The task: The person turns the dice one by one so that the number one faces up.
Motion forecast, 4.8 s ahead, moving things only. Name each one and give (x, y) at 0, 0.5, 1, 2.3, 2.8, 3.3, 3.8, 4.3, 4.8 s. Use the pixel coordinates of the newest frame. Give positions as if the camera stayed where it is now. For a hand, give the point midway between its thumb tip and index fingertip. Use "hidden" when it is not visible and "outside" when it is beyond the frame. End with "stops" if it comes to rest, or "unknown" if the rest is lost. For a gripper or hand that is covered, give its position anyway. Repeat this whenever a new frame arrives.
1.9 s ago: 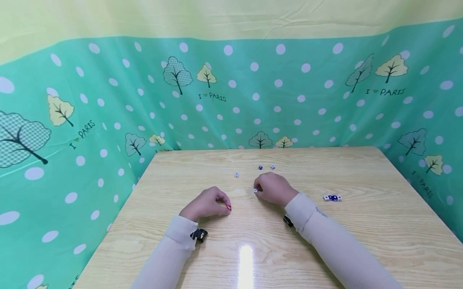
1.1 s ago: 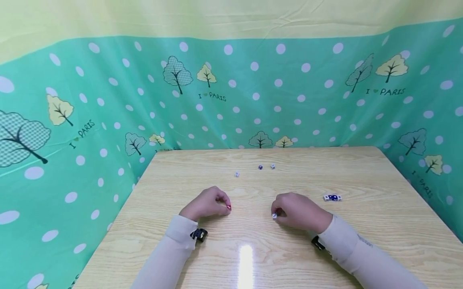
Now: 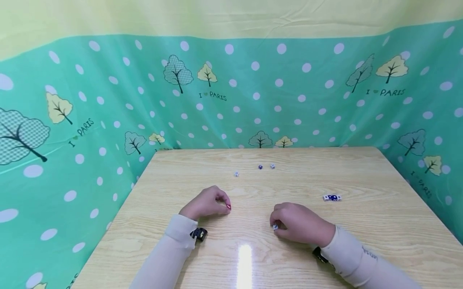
white die: (276, 227) (274, 225) (277, 224) (277, 226) (278, 225) (284, 216) (299, 203) (309, 197) (315, 195)
right hand: (273, 232) (273, 230) (275, 229) (276, 231) (277, 230) (282, 221) (297, 208) (308, 201) (313, 199)

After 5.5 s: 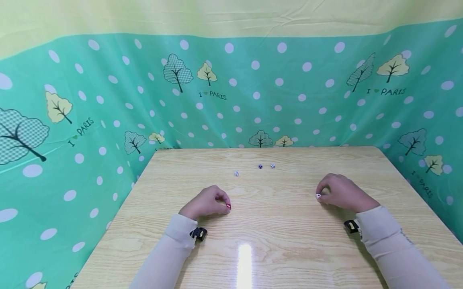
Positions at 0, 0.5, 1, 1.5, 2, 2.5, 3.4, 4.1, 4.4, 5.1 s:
white die: (273, 166) (273, 166) (273, 166) (273, 166) (273, 166) (273, 166) (273, 165) (274, 167) (277, 172) (287, 199)
right hand: (317, 199) (319, 199) (320, 200) (321, 200) (313, 195) (290, 178) (272, 170) (274, 171) (277, 174) (285, 203)

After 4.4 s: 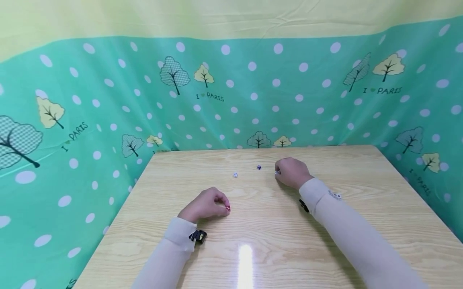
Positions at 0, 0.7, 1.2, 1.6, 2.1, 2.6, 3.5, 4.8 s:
white die: (276, 173) (286, 200) (288, 207) (289, 208) (288, 207) (286, 207) (287, 208) (294, 203)
right hand: (276, 175) (284, 204) (286, 211) (286, 212) (284, 212) (285, 212) (286, 213) (292, 208)

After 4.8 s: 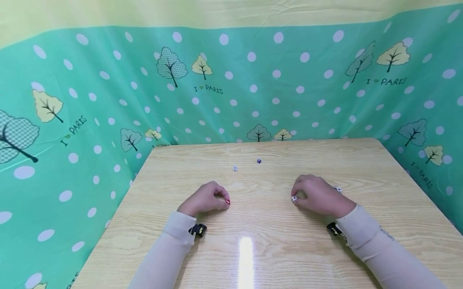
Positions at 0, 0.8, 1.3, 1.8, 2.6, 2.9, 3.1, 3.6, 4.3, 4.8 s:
white die: (294, 198) (313, 192) (316, 191) (317, 191) hidden hidden hidden hidden (317, 190) (317, 190)
blue die: (259, 161) (259, 161) (259, 161) (259, 161) (259, 161) (259, 161) (259, 161) (259, 161) (257, 162) (260, 175)
right hand: (292, 202) (312, 196) (315, 194) (316, 193) (295, 187) (279, 180) (273, 174) (260, 165) (257, 166) (258, 175)

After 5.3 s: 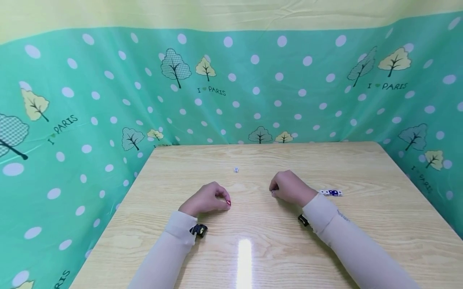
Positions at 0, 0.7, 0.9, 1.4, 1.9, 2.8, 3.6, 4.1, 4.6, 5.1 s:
blue die: (273, 193) (282, 202) (282, 202) (281, 202) (280, 202) (282, 201) (279, 203) (280, 204) (281, 203) (283, 201)
right hand: (269, 194) (279, 205) (278, 206) (278, 206) (279, 206) (279, 205) (278, 206) (280, 207) (277, 206) (281, 205)

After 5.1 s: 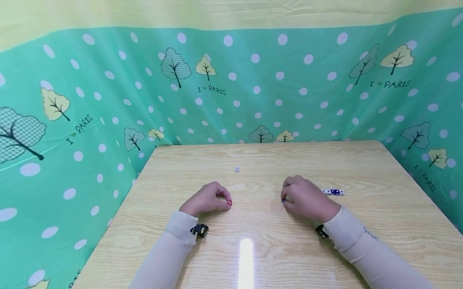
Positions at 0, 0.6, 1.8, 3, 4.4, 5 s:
blue die: (284, 201) (303, 195) (315, 193) hidden (315, 194) (315, 194)
right hand: (282, 204) (303, 199) (313, 197) (293, 186) (237, 172) (235, 172)

